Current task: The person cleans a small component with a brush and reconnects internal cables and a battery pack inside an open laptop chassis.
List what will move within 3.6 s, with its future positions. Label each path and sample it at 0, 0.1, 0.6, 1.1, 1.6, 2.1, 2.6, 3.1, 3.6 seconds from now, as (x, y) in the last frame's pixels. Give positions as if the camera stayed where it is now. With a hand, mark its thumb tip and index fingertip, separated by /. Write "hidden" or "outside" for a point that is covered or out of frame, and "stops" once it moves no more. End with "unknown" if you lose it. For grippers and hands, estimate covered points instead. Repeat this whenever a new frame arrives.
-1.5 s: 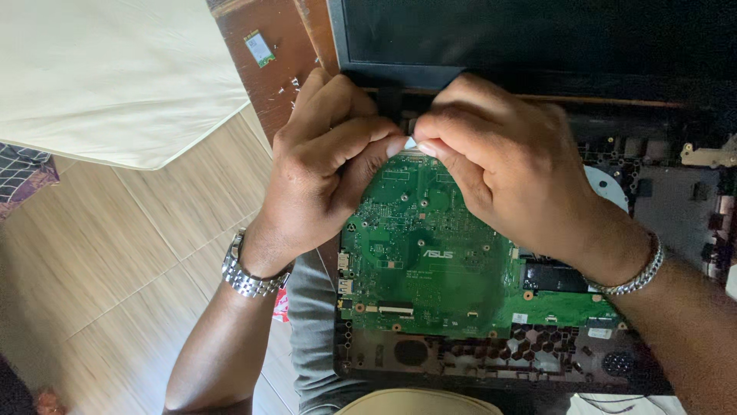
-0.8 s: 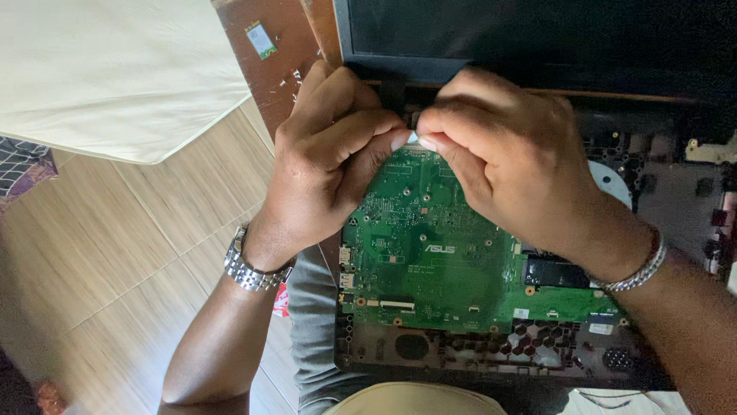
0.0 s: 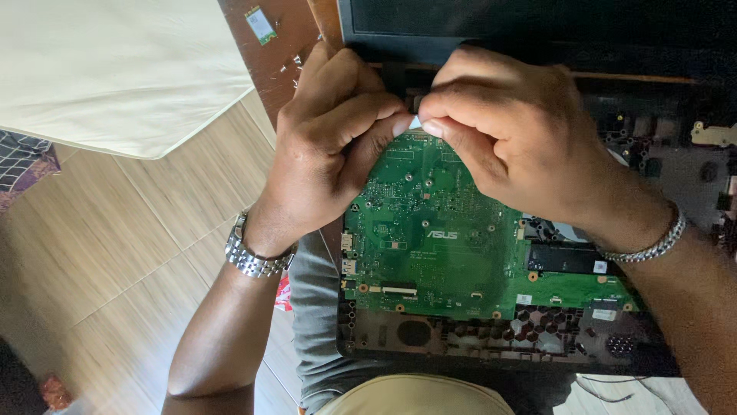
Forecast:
display cable with white connector tab: (415, 122) (412, 122) (414, 124) (416, 126) (418, 129) (417, 129) (415, 133) (430, 138) (424, 152)
left hand: (405, 115)/(401, 114) (405, 114)/(399, 113) (407, 113)/(405, 113) (410, 119)/(406, 120) (410, 130)/(405, 125) (405, 126)/(409, 119) (406, 123)/(411, 120) (392, 137)/(418, 140) (405, 186)/(393, 193)
right hand: (427, 109)/(431, 123) (425, 108)/(431, 123) (427, 110)/(432, 124) (424, 115)/(427, 126) (422, 128)/(432, 130) (424, 117)/(431, 127) (420, 121)/(427, 131) (446, 135)/(436, 153) (456, 147)/(430, 165)

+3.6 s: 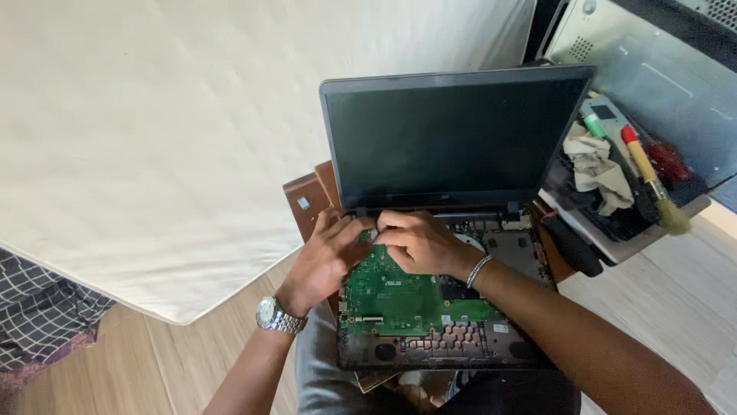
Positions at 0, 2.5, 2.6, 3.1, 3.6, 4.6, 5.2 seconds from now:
left hand: (368, 252)/(363, 256) (477, 401)/(459, 354) (468, 391)/(441, 352) (492, 352)/(459, 273) (496, 353)/(462, 272) (503, 353)/(464, 272) (503, 352)/(463, 272)
right hand: (389, 235)/(380, 246) (497, 409)/outside (526, 391)/(515, 371) (468, 269)/(492, 269) (499, 249)/(517, 264) (488, 256)/(470, 246) (492, 246)/(500, 255)

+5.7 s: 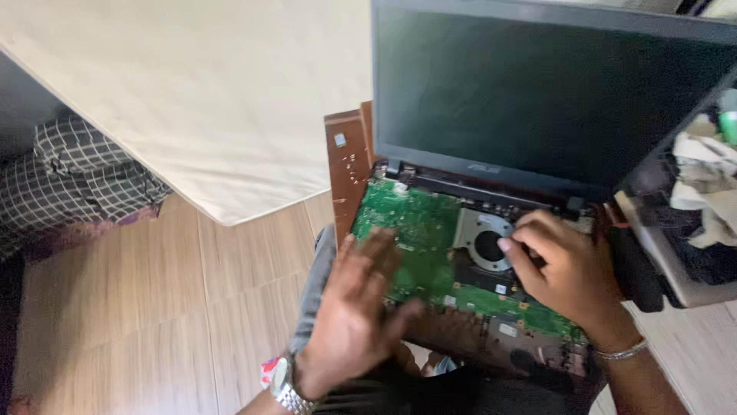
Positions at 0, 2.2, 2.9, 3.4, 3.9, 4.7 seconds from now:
green and black battery pack: outside outside outside outside outside (420, 289)
left hand: (423, 303)/(402, 252) (345, 271)/(347, 248) (408, 336)/(415, 315) (388, 365)/(399, 334) (389, 352)/(395, 322) (437, 288)/(459, 300)
right hand: (504, 242)/(516, 247) (685, 346)/(691, 371) outside outside outside (447, 359)/(443, 331)

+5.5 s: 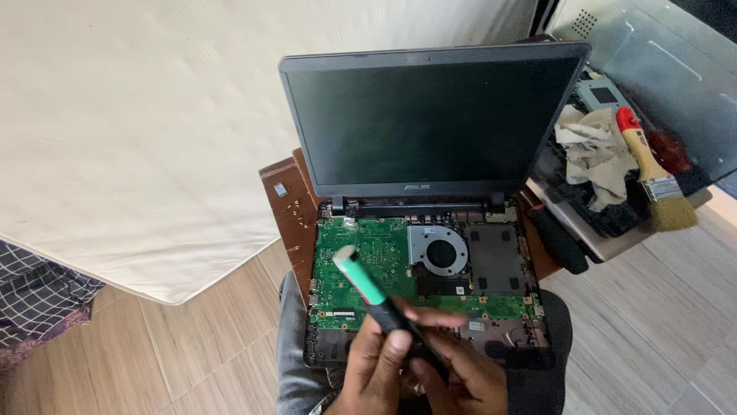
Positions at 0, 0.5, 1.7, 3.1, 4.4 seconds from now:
green and black battery pack: (390, 315) (399, 320) (426, 342) (386, 279) (429, 305)
left hand: (400, 330)/(416, 320) (396, 330)/(420, 345) (434, 331)/(457, 286) (358, 189)/(377, 195) (406, 307)/(435, 324)
right hand: (420, 366)/(418, 320) (412, 362)/(397, 343) (423, 373)/(418, 331) (400, 330)/(408, 269) (416, 269)/(427, 244)

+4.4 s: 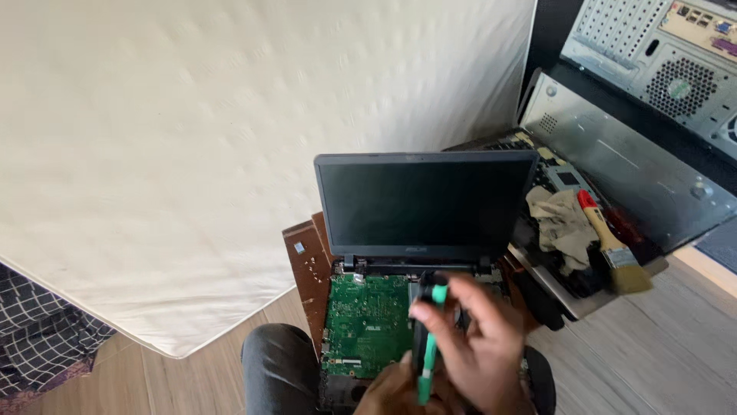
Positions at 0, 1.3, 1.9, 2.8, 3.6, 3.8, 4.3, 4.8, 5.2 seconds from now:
green and black battery pack: (430, 344) (412, 339) (404, 328) (453, 270) (422, 255) stops
left hand: (410, 350)/(435, 366) (371, 326)/(374, 320) (375, 341)/(383, 308) (371, 300)/(366, 291) (386, 318)/(370, 289) (387, 317)/(370, 288) (392, 324)/(373, 292) (392, 325)/(373, 293) (382, 307)/(370, 287)
right hand: (419, 311)/(427, 293) (423, 361)/(416, 321) (438, 340)/(422, 328) (464, 284)/(460, 262) (429, 262)/(424, 249) (430, 263)/(425, 249) (431, 262)/(422, 250) (438, 260)/(421, 251) (433, 254)/(422, 252)

